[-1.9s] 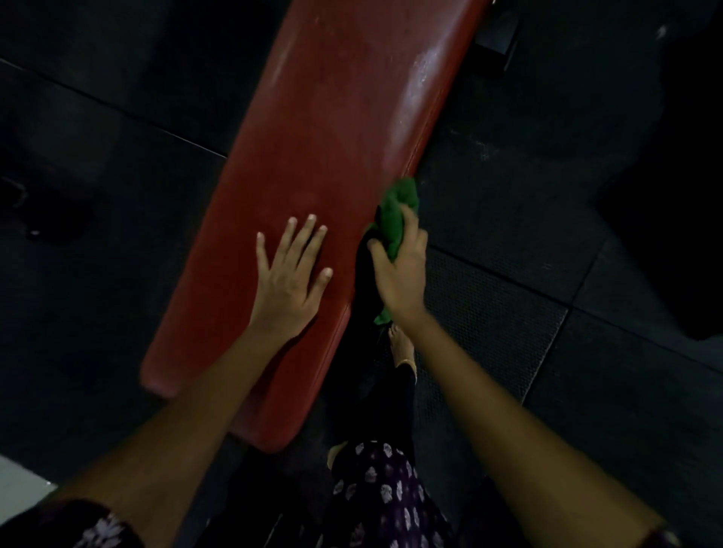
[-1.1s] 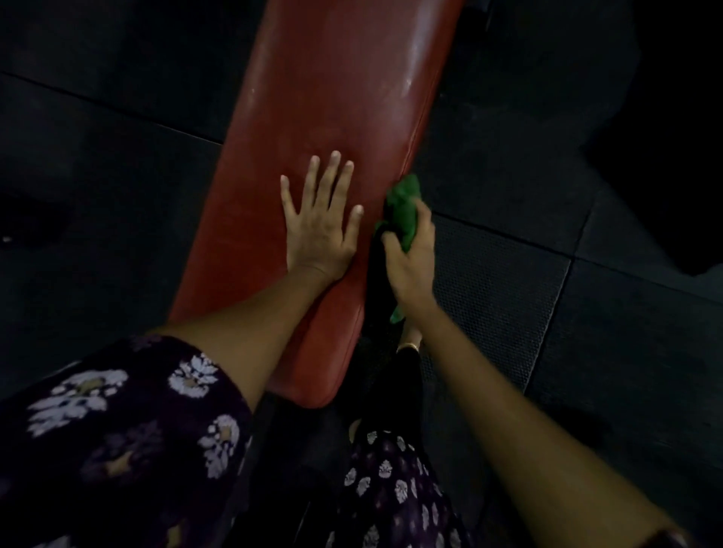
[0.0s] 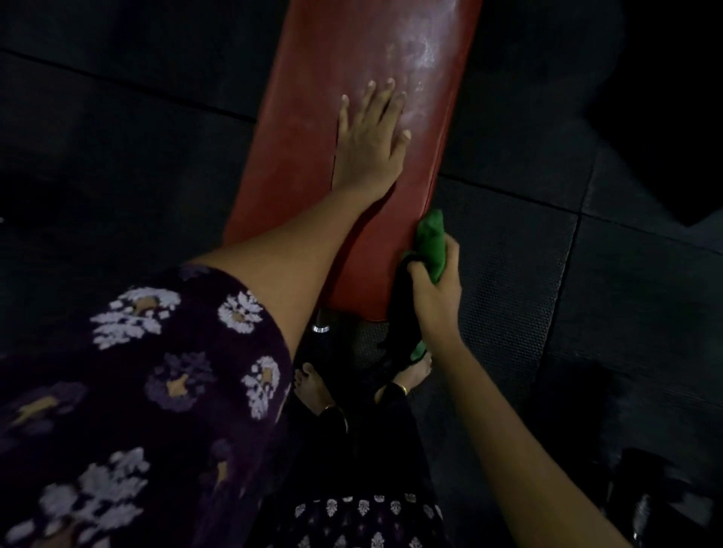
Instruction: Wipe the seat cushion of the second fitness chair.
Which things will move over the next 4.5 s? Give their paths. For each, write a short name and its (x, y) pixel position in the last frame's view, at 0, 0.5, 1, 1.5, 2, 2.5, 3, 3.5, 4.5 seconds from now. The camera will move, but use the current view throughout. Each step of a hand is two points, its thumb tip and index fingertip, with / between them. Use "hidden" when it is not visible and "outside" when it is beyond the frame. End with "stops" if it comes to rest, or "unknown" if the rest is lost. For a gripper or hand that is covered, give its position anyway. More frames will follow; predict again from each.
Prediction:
green and black cleaning cloth: (424, 260) (424, 270) (402, 349) (386, 313) (345, 297) (328, 293) (284, 216) (285, 107) (322, 10)
left hand: (399, 133)/(396, 94) (354, 243)/(355, 207) (283, 237)/(250, 192) (257, 234)/(228, 199) (258, 236)/(232, 201) (260, 234)/(240, 197) (216, 237)/(232, 224) (252, 192)/(232, 177) (299, 85)/(265, 74)
right hand: (410, 259)/(426, 226) (416, 267)/(427, 238) (389, 363)/(380, 327) (374, 328)/(337, 314) (331, 317)/(295, 304) (309, 322)/(281, 300) (267, 224)/(261, 185) (249, 149)/(226, 117) (294, 53)/(268, 21)

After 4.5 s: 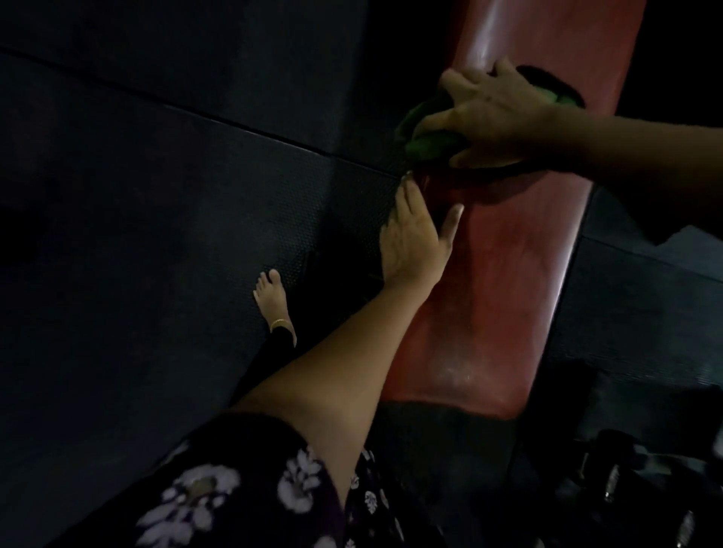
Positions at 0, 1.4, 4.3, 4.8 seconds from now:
green and black cleaning cloth: (488, 120) (530, 13) hidden hidden
left hand: (465, 202)/(408, 170) (462, 198)/(407, 176) outside unknown
right hand: (445, 155)/(414, 112) (483, 50)/outside unknown

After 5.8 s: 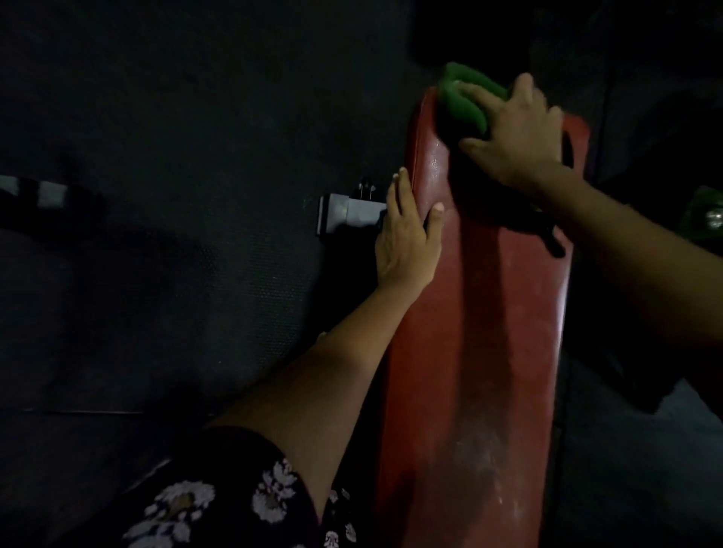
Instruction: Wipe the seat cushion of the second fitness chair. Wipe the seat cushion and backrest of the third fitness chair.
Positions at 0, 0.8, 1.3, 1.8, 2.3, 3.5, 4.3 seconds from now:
green and black cleaning cloth: (491, 130) (547, 153) (494, 220) (469, 342) hidden hidden hidden
left hand: (439, 201)/(403, 166) (422, 190)/(404, 162) (420, 193)/(407, 164) (348, 299)/(351, 218) unknown
right hand: (464, 139)/(468, 80) (525, 133)/(559, 107) (463, 208)/(487, 171) (411, 263)/(426, 218) unknown

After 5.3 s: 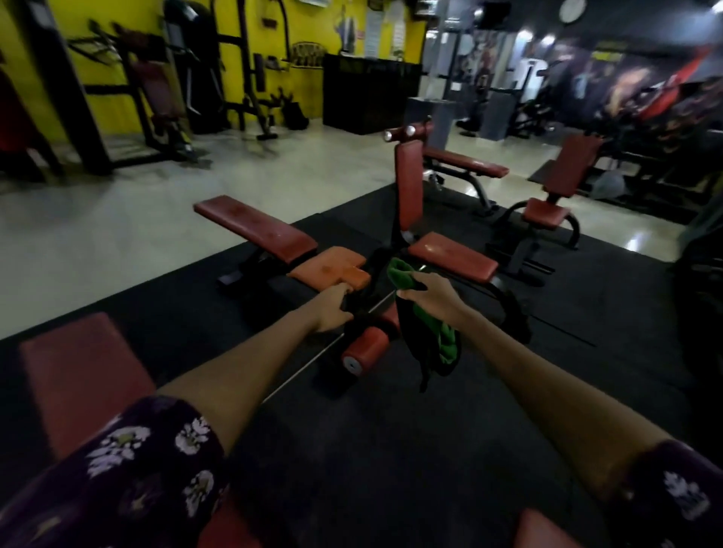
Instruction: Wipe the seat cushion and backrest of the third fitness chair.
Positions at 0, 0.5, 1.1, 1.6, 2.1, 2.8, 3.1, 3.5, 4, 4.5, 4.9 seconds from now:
green and black cleaning cloth: (425, 321) (353, 260) (248, 209) (208, 178) (185, 161) (185, 163) (183, 167) (175, 177) (200, 200) (206, 202) (212, 200)
left hand: (348, 315)/(344, 290) (292, 262)/(285, 241) (205, 221)/(191, 209) (168, 183)/(159, 174) (149, 160)/(146, 154) (156, 154)/(158, 150) (160, 157)/(167, 156) (161, 171)/(170, 172) (195, 194)/(198, 195) (197, 196)/(203, 197) (198, 197)/(203, 197)
right hand: (396, 292)/(397, 278) (329, 243)/(328, 237) (225, 198)/(223, 193) (184, 166)/(184, 163) (166, 149)/(169, 147) (174, 151)/(182, 153) (178, 158)/(188, 162) (175, 170)/(184, 174) (192, 199)/(204, 197) (199, 200)/(208, 199) (207, 198)/(215, 195)

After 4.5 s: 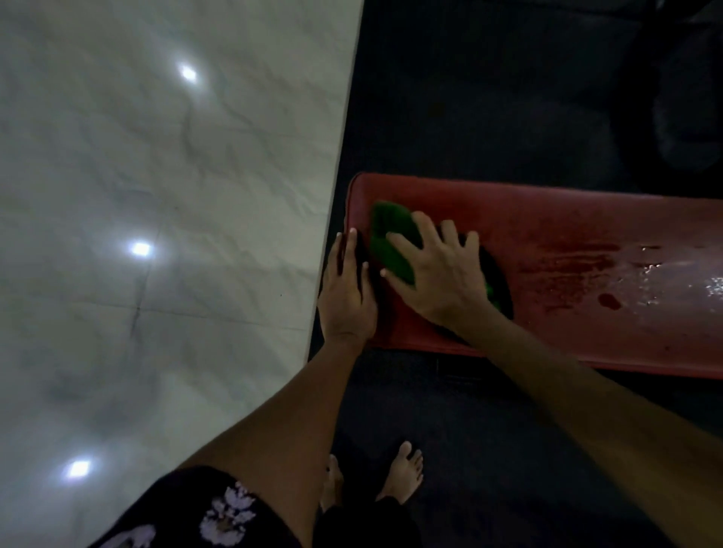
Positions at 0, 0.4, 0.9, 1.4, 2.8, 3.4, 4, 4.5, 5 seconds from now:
green and black cleaning cloth: (429, 260) (428, 231) (401, 313) (498, 268) (566, 321) (608, 272) (623, 273) (674, 356) (689, 313)
left hand: (368, 260)/(352, 225) (370, 255)/(352, 224) (345, 210)/(337, 199) (380, 215)/(357, 185) (465, 216)/(457, 177) (478, 234)/(465, 196) (476, 234)/(465, 195) (477, 230)/(465, 191) (573, 244)/(566, 202)
right hand: (387, 267)/(399, 230) (390, 225)/(389, 183) (373, 327)/(376, 286) (465, 246)/(497, 214) (530, 320)/(568, 293) (576, 244)/(618, 214) (577, 258)/(639, 220) (623, 339)/(679, 309) (657, 300)/(707, 266)

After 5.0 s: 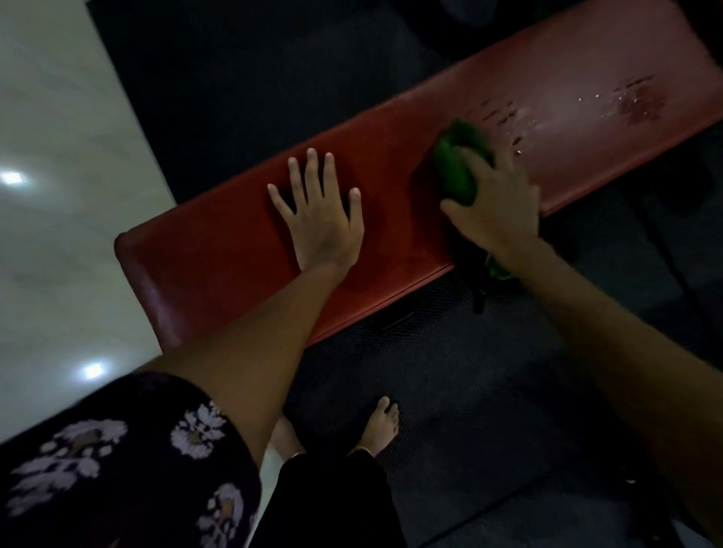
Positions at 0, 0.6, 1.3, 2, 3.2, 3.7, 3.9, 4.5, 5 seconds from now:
green and black cleaning cloth: (472, 192) (416, 161) (492, 177) (558, 164) (531, 125) (586, 138) (666, 110) (614, 80) (605, 52)
left hand: (350, 188)/(322, 152) (354, 189)/(323, 154) (354, 186)/(324, 153) (391, 162)/(356, 117) (456, 136)/(423, 103) (501, 98)/(481, 54) (533, 88)/(512, 47) (529, 94)/(509, 53) (524, 98)/(506, 56)
right hand: (443, 196)/(464, 141) (388, 172)/(380, 115) (473, 179)/(488, 122) (528, 161)/(560, 113) (502, 140)/(495, 79) (577, 148)/(577, 87) (631, 116)/(655, 64) (588, 85)/(594, 32) (577, 57)/(583, 4)

